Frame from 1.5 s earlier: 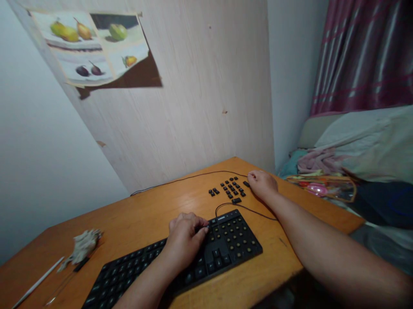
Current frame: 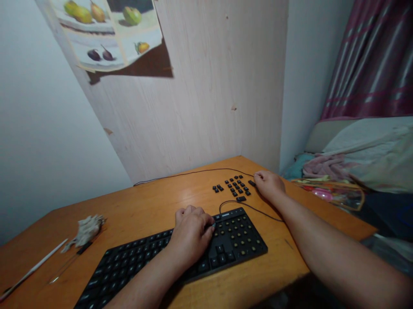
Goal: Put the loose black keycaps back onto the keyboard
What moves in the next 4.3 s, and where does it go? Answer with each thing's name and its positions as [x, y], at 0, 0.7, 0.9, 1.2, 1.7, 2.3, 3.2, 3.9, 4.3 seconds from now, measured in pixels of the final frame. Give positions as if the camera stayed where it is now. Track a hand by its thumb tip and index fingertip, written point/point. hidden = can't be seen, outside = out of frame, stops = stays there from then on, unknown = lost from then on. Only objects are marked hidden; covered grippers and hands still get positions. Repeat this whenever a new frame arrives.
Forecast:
left hand: [212, 228]/[213, 227] [213, 228]/[214, 232] [215, 229]/[213, 236] [214, 236]/[216, 230] [214, 237]/[213, 231] [202, 226]/[213, 224] [203, 237]/[203, 243] [205, 233]/[212, 234] [205, 232]/[211, 234]

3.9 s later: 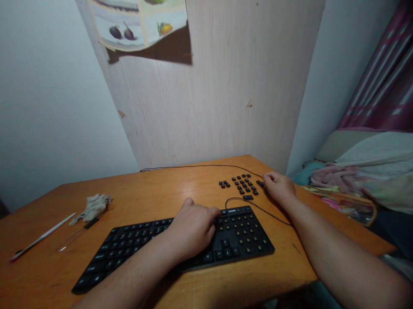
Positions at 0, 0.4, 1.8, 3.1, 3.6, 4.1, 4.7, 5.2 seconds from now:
left hand: [211, 225]/[216, 227] [211, 224]/[216, 226] [217, 220]/[213, 217] [223, 220]/[217, 215] [219, 222]/[218, 218] [219, 225]/[217, 218] [214, 225]/[216, 220] [213, 223]/[215, 222]

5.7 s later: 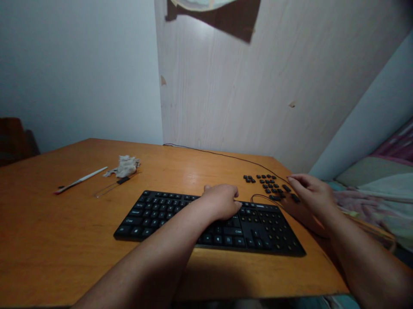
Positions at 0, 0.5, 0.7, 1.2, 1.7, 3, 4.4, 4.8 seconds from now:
wire keycap puller with black handle: [114, 185] [114, 185] [114, 185] [114, 185] [114, 185] [114, 185] [129, 182] [213, 183]
left hand: [241, 204]/[237, 200] [241, 208]/[239, 204] [242, 208]/[240, 204] [241, 208]/[239, 204] [242, 208]/[239, 205] [244, 199]/[238, 194] [121, 179]/[122, 184] [203, 181]/[200, 182]
right hand: [290, 181]/[287, 181] [260, 211]/[257, 215] [260, 214]/[257, 217] [256, 214]/[252, 211] [257, 216]/[256, 218] [260, 218]/[254, 218] [200, 210]/[196, 207] [215, 192]/[214, 168]

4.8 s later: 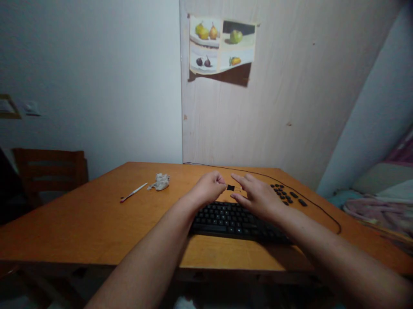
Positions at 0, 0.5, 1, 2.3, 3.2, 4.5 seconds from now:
wire keycap puller with black handle: [232, 188] [269, 195] [268, 203] [273, 202] [267, 205] [268, 206]
left hand: [225, 188]/[223, 188] [265, 190]/[260, 192] [253, 209]/[255, 209] [253, 210]/[255, 213] stops
right hand: [234, 195]/[232, 178] [268, 187]/[270, 196] [265, 193]/[271, 206] [268, 200]/[270, 206] [262, 204]/[266, 209] [264, 205]/[268, 210]

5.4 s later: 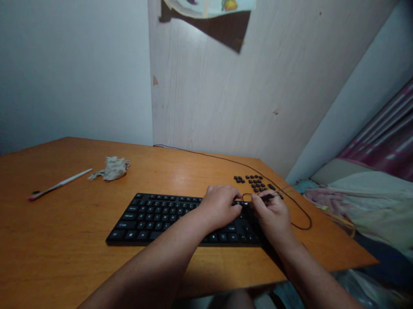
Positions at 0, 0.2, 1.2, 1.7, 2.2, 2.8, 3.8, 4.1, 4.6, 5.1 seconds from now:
wire keycap puller with black handle: [259, 199] [261, 198] [255, 183] [217, 174] hidden hidden hidden hidden hidden [212, 180]
small black keycap: [241, 203] [244, 201] [226, 184] [210, 173] [212, 173] [221, 176] [230, 182] [231, 184] [236, 186] [243, 205]
left hand: [240, 208]/[242, 202] [246, 208]/[247, 203] [227, 188]/[226, 184] [211, 172]/[211, 172] [212, 172]/[212, 171] [221, 176]/[219, 174] [231, 183]/[227, 181] [230, 185]/[227, 181] [230, 187]/[228, 183] [227, 195]/[231, 194]
right hand: [253, 194]/[258, 200] [252, 194]/[257, 199] [251, 179]/[252, 181] [218, 186]/[216, 172] [212, 189]/[211, 187] [223, 184]/[222, 177] [233, 189]/[232, 183] [234, 190]/[231, 185] [239, 190]/[238, 189] [246, 208]/[244, 206]

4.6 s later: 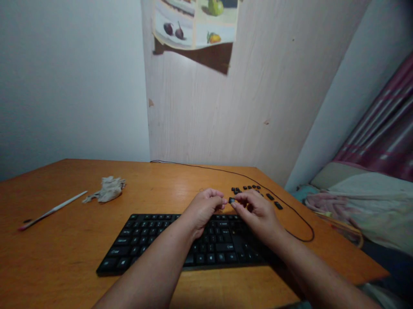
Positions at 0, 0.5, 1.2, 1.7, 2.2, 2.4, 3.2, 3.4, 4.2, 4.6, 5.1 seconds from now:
small black keycap: [232, 201] [241, 220] [239, 222] [239, 222] [239, 223] [239, 223] [239, 224] [239, 224] hidden hidden hidden
left hand: [226, 202]/[224, 198] [224, 210]/[228, 209] [224, 219]/[232, 220] [225, 220]/[233, 221] [229, 224]/[238, 226] [229, 224]/[237, 226] [222, 216]/[230, 215] [222, 216]/[230, 215] [214, 210]/[220, 208] [214, 210]/[219, 209] [216, 214]/[220, 213]
right hand: [235, 204]/[234, 203] [245, 223]/[243, 220] [242, 225]/[240, 223] [242, 226]/[241, 225] [241, 227]/[241, 228] [241, 227]/[241, 228] [252, 230]/[243, 229] [252, 230]/[242, 230] [248, 231]/[236, 231] [252, 227]/[242, 228] [258, 202]/[255, 203]

